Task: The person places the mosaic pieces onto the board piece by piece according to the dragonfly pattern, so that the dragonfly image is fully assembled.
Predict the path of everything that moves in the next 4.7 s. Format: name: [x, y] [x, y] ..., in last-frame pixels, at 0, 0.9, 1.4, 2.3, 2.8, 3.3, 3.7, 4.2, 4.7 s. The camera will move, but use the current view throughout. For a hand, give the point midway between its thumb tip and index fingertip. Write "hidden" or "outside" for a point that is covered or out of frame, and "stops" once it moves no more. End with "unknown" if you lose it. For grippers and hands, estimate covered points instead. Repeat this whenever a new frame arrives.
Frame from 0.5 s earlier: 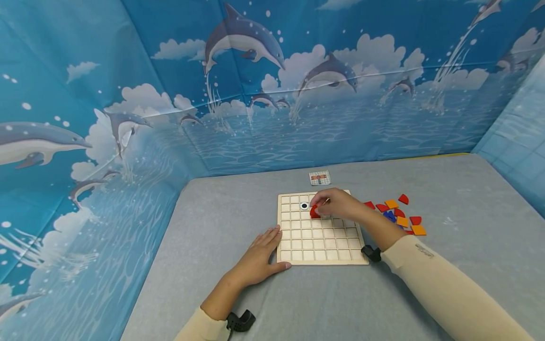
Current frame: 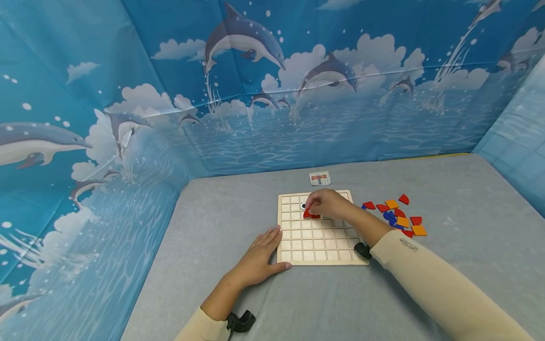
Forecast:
right hand: [316, 211] [314, 213] [315, 214] [321, 203] [340, 192] [360, 189] [371, 193] [378, 201] [379, 204]

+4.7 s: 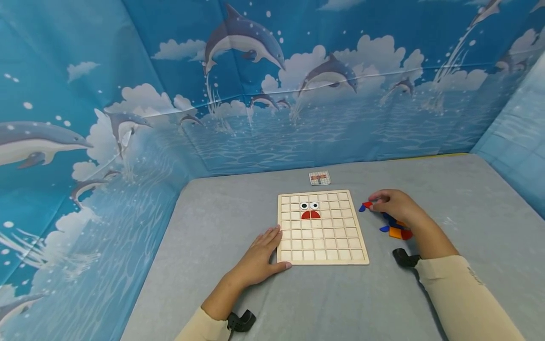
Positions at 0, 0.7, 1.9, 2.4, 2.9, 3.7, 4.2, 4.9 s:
red quarter-circle piece: [368, 204] [369, 202] [343, 199] [324, 212] [314, 221] [306, 222] stops
right hand: [378, 203] [378, 203] [352, 200] [334, 210] [326, 219] [317, 219] [316, 221] [313, 224]

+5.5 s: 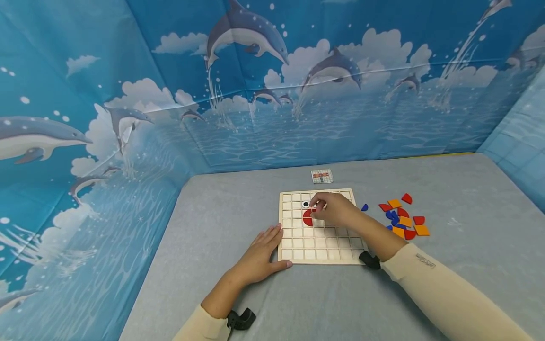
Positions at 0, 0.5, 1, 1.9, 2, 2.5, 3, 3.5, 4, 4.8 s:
red quarter-circle piece: [385, 207] [385, 207] [385, 207] [385, 207] [385, 207] [385, 205] [386, 206] [390, 204] [376, 199] [350, 209]
right hand: [320, 211] [334, 193] [359, 183] [390, 194] [391, 197] [392, 207] [395, 209] [395, 208] [386, 198] [360, 207]

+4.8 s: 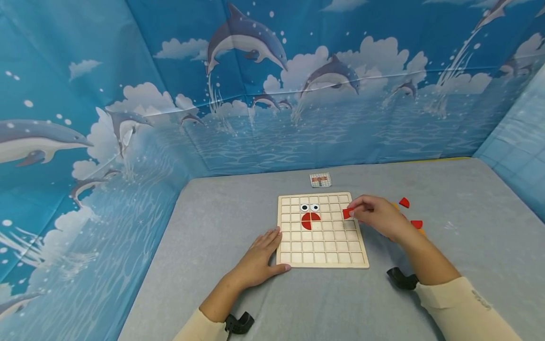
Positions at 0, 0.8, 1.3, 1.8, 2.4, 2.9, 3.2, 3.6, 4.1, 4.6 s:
red quarter-circle piece: [347, 213] [331, 224] [324, 224] [318, 223] stops
right hand: [357, 211] [340, 221] [334, 223] [329, 222] [327, 223] [328, 223] [328, 222] [330, 215] [340, 201] [365, 191]

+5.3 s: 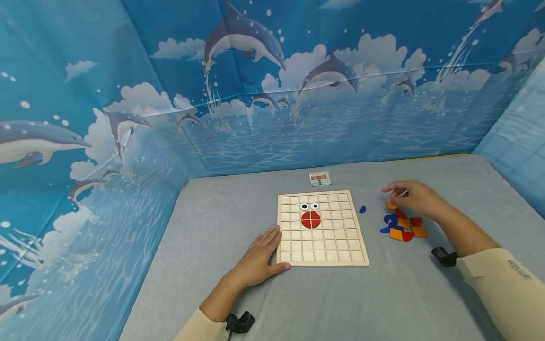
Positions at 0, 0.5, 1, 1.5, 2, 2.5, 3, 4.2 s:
orange square piece: [392, 206] [392, 205] [392, 205] [388, 203] [369, 202] [351, 207] [336, 211] [325, 214]
right hand: [393, 197] [401, 206] [403, 206] [398, 201] [379, 201] [361, 206] [347, 208] [336, 213]

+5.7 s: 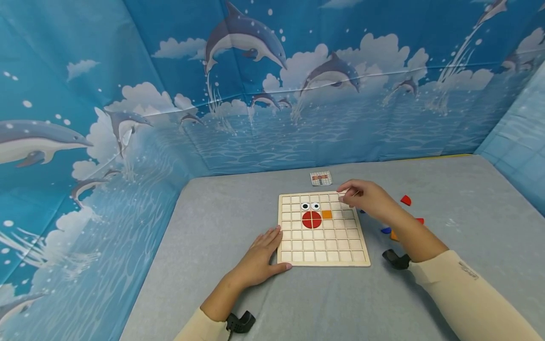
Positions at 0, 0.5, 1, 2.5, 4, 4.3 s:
orange square piece: [394, 237] [394, 237] [394, 237] [396, 235] [381, 230] [372, 225]
right hand: [347, 195] [366, 192] [380, 203] [402, 236] [384, 232] [377, 226]

